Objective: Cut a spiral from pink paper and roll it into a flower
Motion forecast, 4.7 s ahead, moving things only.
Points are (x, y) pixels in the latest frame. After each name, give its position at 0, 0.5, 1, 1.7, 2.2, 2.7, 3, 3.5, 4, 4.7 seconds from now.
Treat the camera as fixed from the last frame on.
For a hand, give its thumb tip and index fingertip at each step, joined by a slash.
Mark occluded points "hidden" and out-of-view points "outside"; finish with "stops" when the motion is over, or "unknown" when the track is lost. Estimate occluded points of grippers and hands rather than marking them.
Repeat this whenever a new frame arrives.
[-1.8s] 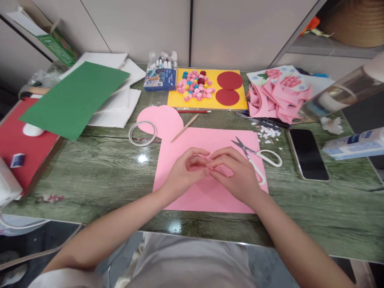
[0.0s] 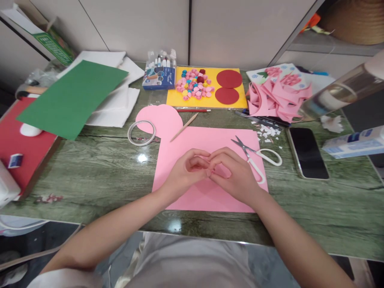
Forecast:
right hand: (210, 170)/(210, 172) (209, 169)/(201, 166) (210, 170)/(212, 174) (209, 170)/(206, 168) (210, 171)/(210, 171) (210, 171)/(204, 169) (210, 170)/(212, 172) (211, 172)/(202, 169) (209, 171)/(209, 171) (211, 170)/(205, 168)

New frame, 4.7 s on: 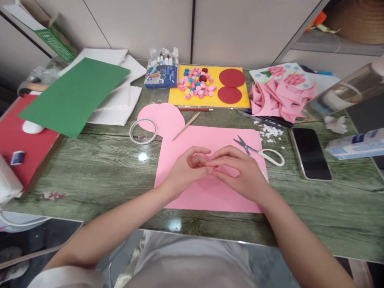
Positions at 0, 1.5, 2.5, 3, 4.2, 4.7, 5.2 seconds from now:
right hand: (214, 170)/(207, 167) (212, 171)/(216, 172) (212, 171)/(212, 171) (213, 171)/(206, 169) (213, 169)/(205, 165) (211, 170)/(215, 169) (213, 169)/(208, 165)

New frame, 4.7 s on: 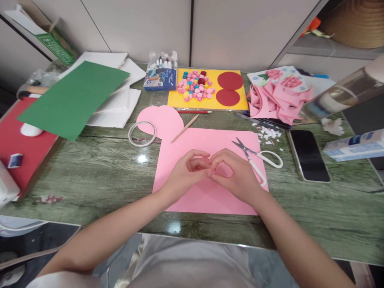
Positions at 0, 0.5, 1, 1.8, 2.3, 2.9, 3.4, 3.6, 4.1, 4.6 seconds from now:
right hand: (210, 172)/(213, 172) (211, 171)/(207, 168) (210, 173)/(213, 173) (212, 170)/(205, 166) (210, 173)/(213, 172) (214, 170)/(205, 167) (210, 171)/(214, 170) (211, 172)/(210, 169) (213, 173)/(207, 174) (211, 173)/(214, 173)

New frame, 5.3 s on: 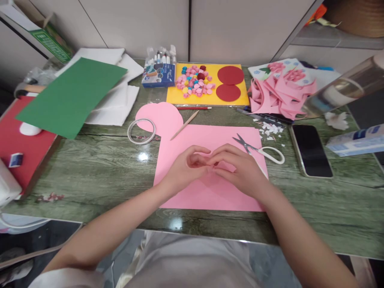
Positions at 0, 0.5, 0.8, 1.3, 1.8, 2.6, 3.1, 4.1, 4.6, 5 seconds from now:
right hand: (212, 169)/(209, 167) (211, 169)/(211, 168) (214, 171)/(204, 170) (210, 170)/(214, 170) (213, 172)/(203, 171) (212, 171)/(211, 169) (212, 172)/(209, 171) (212, 173)/(206, 173) (212, 172)/(216, 171) (212, 173)/(212, 171)

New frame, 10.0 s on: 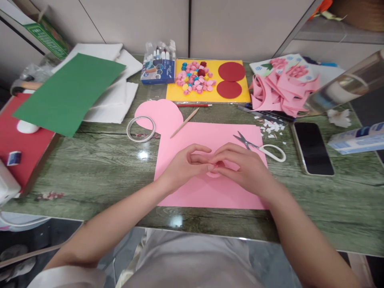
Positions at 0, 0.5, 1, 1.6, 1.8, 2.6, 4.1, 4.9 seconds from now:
left hand: (215, 166)/(211, 152) (216, 167)/(210, 153) (215, 177)/(214, 159) (215, 166)/(210, 152) (214, 167)/(210, 152) (216, 168)/(211, 153) (214, 166)/(211, 152) (215, 168)/(213, 155)
right hand: (214, 168)/(209, 165) (213, 169)/(216, 167) (217, 178)/(209, 173) (212, 167)/(215, 166) (215, 170)/(211, 166) (214, 169)/(216, 167) (214, 166)/(212, 163) (216, 170)/(211, 166)

